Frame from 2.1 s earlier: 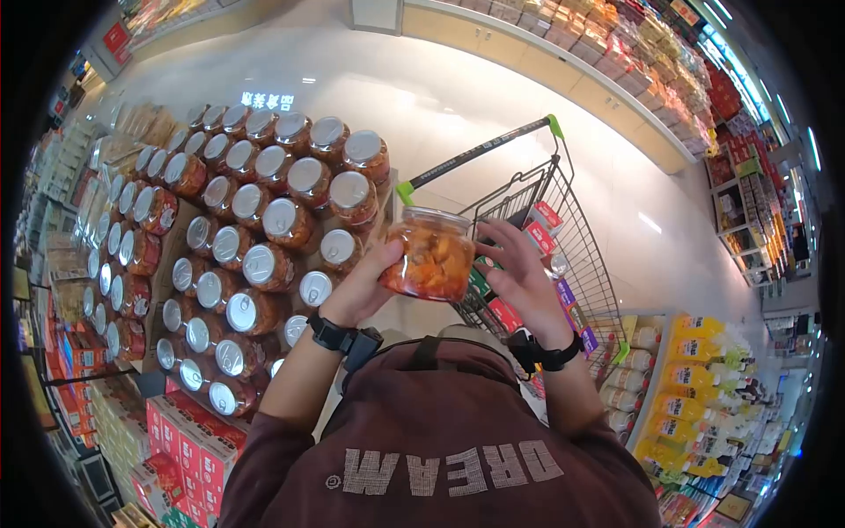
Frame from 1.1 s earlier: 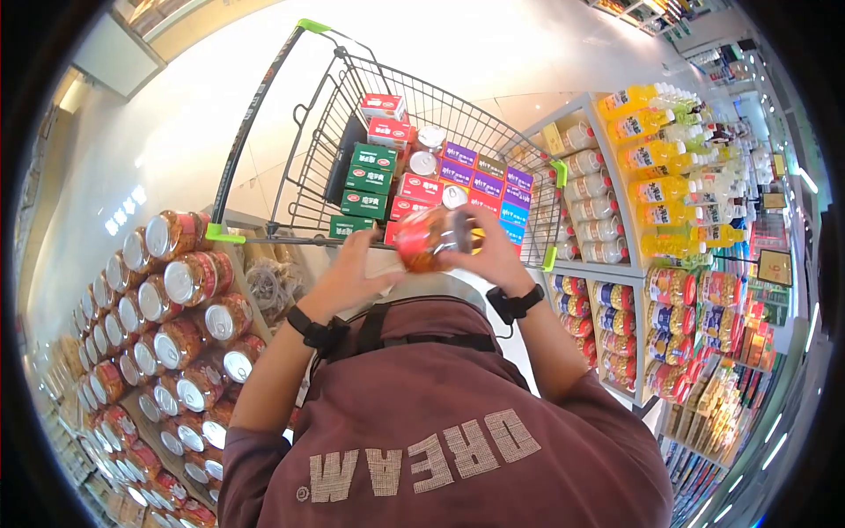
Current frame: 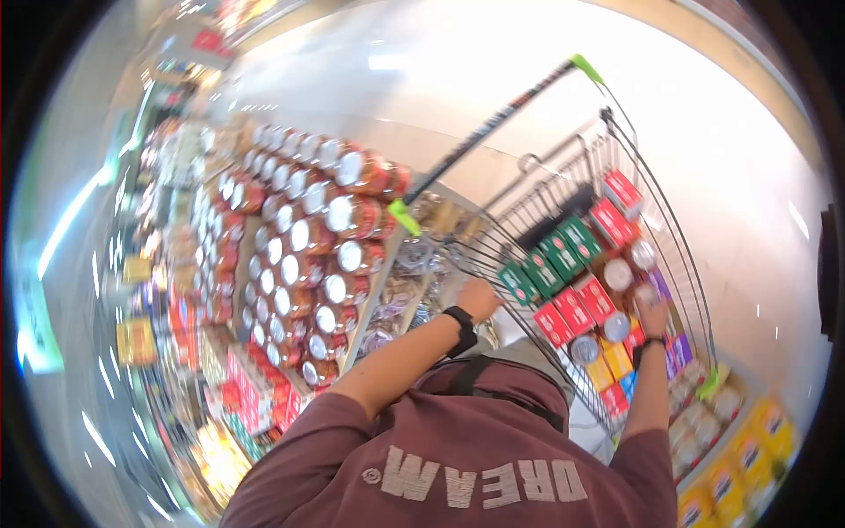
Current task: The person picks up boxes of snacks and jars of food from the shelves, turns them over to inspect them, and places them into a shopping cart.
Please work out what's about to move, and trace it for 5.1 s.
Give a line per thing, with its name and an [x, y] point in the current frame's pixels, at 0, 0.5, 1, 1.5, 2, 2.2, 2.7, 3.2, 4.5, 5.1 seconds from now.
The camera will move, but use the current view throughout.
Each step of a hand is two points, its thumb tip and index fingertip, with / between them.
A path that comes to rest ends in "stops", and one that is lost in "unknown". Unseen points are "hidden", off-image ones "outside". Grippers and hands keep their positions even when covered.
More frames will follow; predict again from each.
shopping cart with green corners: [588, 257] [590, 279] [612, 258] [613, 238] [570, 146] stops
red-label food jar with silver lid: [358, 216] [358, 216] [330, 264] [313, 284] [290, 369] [279, 342] [268, 347] [270, 346] [565, 326] [572, 244]
red-label food jar with silver lid: [367, 173] [367, 173] [367, 173] [367, 173] [367, 173] [367, 173] [367, 173] [367, 173] [367, 173] [340, 235]
left hand: [505, 305]/[483, 298] [506, 292]/[486, 274] [334, 286]/[295, 277] [303, 303]/[273, 285] [243, 407]/[215, 324] [239, 376]/[221, 313] [218, 346]/[255, 322] [256, 309]/[296, 302] [290, 279]/[290, 265] [336, 248]/[293, 242]
right hand: [635, 300]/[654, 294] [576, 390]/[582, 379] [559, 363]/[565, 357] [548, 338]/[557, 331] [268, 408]/[296, 328] [250, 388]/[276, 318] [250, 370]/[279, 309] [267, 383]/[257, 346] [559, 317]/[589, 308] [561, 274]/[566, 263]

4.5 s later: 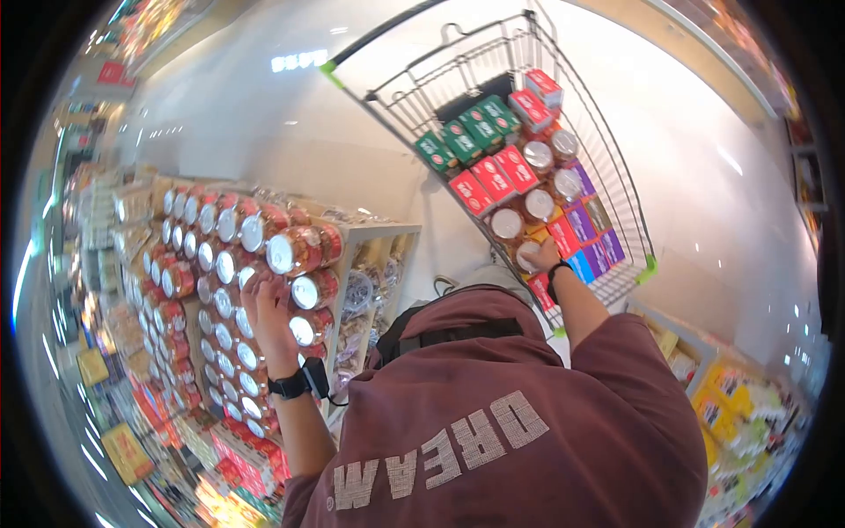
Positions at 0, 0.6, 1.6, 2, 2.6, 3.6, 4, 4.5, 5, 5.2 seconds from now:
red-label food jar with silver lid: [531, 255] [512, 174] stops
red-label food jar with silver lid: [294, 251] [285, 251] [354, 206] [336, 210] [371, 222] [451, 222] [551, 157] [549, 161] [496, 122] [496, 122]
left hand: [267, 284]/[261, 273] [299, 248]/[252, 260] [301, 226]/[260, 186] [282, 231]/[295, 200] [262, 272]/[292, 230] [426, 266]/[406, 182] [358, 210]/[336, 193] [336, 261]/[313, 255] [309, 264]/[282, 263] [275, 251]/[242, 254]
right hand: [519, 255]/[542, 239] [508, 213]/[507, 204] [343, 177]/[325, 176] [330, 203]/[320, 160] [332, 281]/[332, 212] [437, 233]/[434, 176] [544, 156]/[556, 131] [534, 151]/[546, 138] [517, 134]/[515, 119] [461, 151]/[454, 134]

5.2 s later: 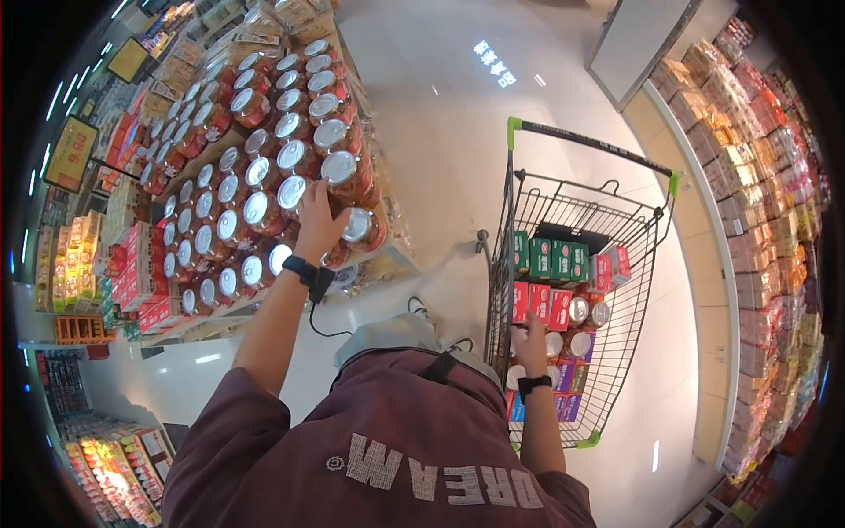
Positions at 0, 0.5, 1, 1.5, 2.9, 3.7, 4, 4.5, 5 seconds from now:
shopping cart with green corners: [570, 297] [566, 272] [558, 253] [553, 213] [553, 213] [553, 213] [553, 213] [553, 209] [546, 195]
red-label food jar with silver lid: [347, 176] [344, 171] [323, 166] [306, 160] [601, 298] [593, 279] [605, 252] stops
red-label food jar with silver lid: [337, 139] [337, 139] [337, 139] [337, 139] [337, 139] [337, 139] [337, 139] [328, 170] [387, 167]
left hand: [346, 212]/[325, 178] [351, 180]/[327, 143] [328, 185]/[296, 138] [315, 190]/[270, 147] [454, 199]/[457, 172] [416, 212]/[411, 191] [359, 192]/[336, 177] [347, 165]/[297, 165] [421, 188]/[358, 145]
right hand: [516, 328]/[529, 313] [500, 300]/[509, 287] [504, 277]/[512, 262] [499, 242]/[518, 221] [607, 285]/[615, 310] [586, 277]/[591, 280] [565, 267]/[570, 257] [548, 289]/[542, 279] [552, 261]/[551, 240]

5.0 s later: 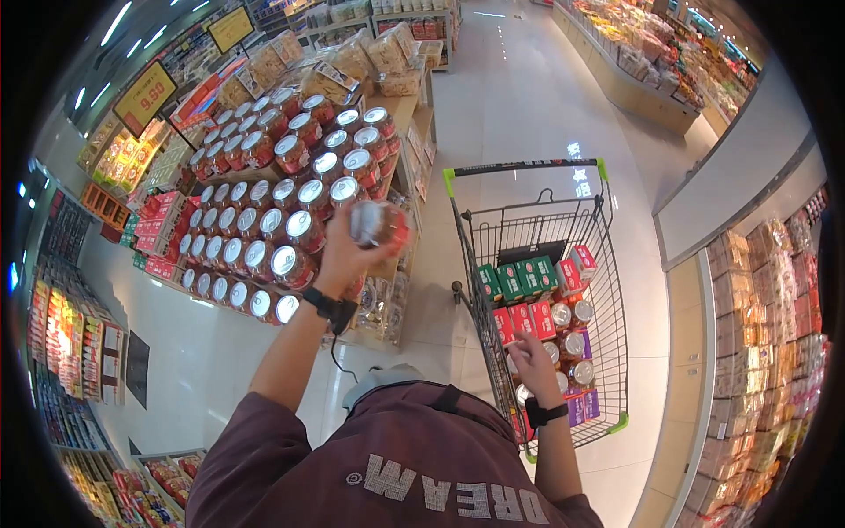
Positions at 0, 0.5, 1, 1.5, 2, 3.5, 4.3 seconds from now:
red-label food jar with silver lid: [378, 227] [500, 339] [501, 346] [510, 344] [573, 393] hidden hidden
red-label food jar with silver lid: [349, 194] hidden hidden hidden hidden [357, 199] [421, 199]
left hand: [394, 251]/[357, 201] [480, 361]/[487, 298] [495, 323]/[517, 334] [512, 316]/[515, 324] [501, 285]/[501, 284] [375, 205]/[344, 183] [399, 208]/[417, 151]
right hand: [510, 352]/[518, 334] [510, 369]/[525, 327] [538, 368]/[538, 335] [490, 356]/[548, 326] [563, 388]/[587, 387] [547, 328]/[554, 314] [461, 188]/[443, 198]

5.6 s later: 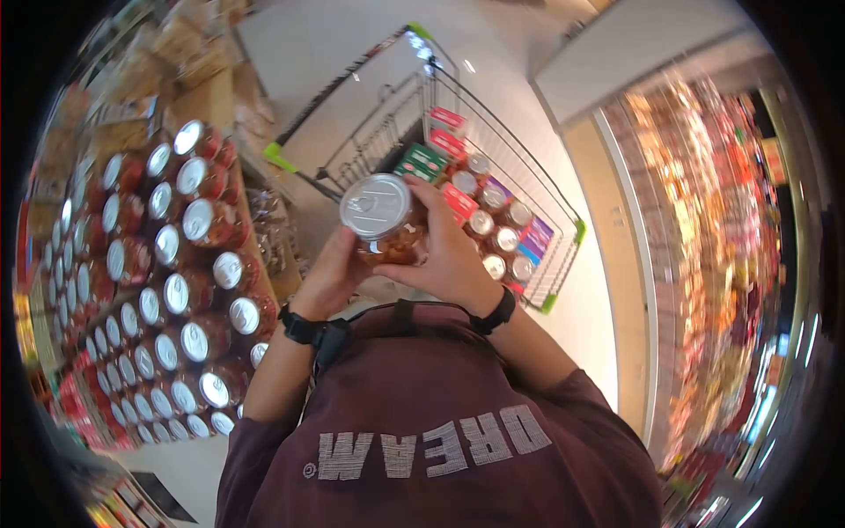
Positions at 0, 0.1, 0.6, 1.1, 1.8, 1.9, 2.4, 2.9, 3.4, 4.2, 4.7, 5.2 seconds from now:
red-label food jar with silver lid: [385, 222] [393, 224] [539, 217] [530, 239] [528, 216] stops
red-label food jar with silver lid: [213, 223] [213, 223] [213, 223] [213, 223] [213, 223] [213, 223] [222, 236] [279, 202] [262, 165] [343, 122] [409, 130] [539, 162]
left hand: [347, 224]/[379, 207] [383, 236]/[381, 200] [441, 213]/[428, 189] [424, 242]/[410, 231] [309, 251]/[265, 254] [276, 244]/[227, 257] [231, 222]/[192, 238] [254, 225]/[225, 154] [230, 159]/[231, 148] [266, 107]/[333, 115] [426, 133]/[395, 94] [441, 157]/[419, 135]
right hand: [382, 270]/[415, 178] [405, 271]/[438, 184] [542, 220]/[558, 214] [523, 233]/[546, 227] [502, 203]/[515, 181] [490, 202]/[499, 178] [461, 189]/[465, 166] [310, 228]/[284, 145] [277, 186]/[288, 125] [315, 150]/[365, 61] [427, 146]/[438, 84] [536, 164]/[555, 154]

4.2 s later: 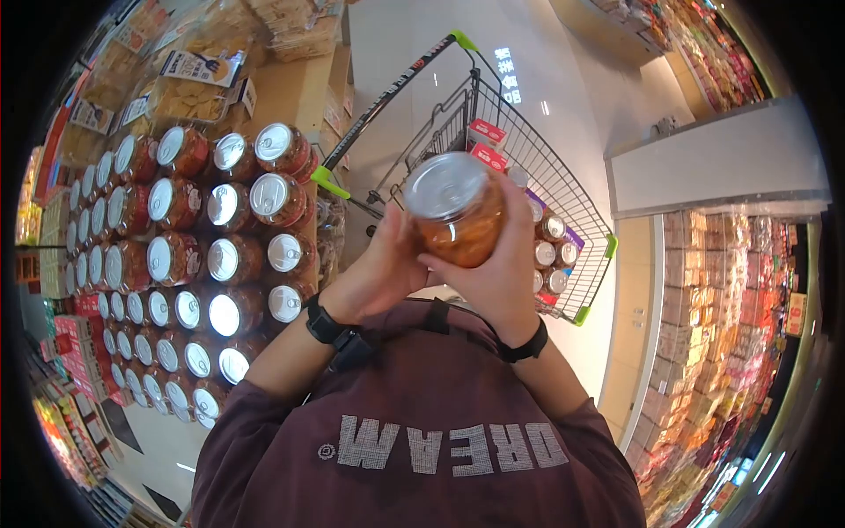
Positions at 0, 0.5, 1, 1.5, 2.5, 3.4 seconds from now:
red-label food jar with silver lid: [456, 210] [516, 219] [595, 236] [589, 238] [584, 234] [572, 240]
left hand: [388, 196]/[447, 198] [531, 247]/[508, 180] [522, 240]/[506, 205] [417, 301]/[403, 299] [405, 329]/[397, 330] [401, 321]/[387, 317]
right hand: [433, 257]/[511, 174] [528, 260]/[559, 200] [593, 243]/[611, 234] [585, 236]/[606, 237] [582, 244]/[594, 226] [569, 241]/[577, 227]

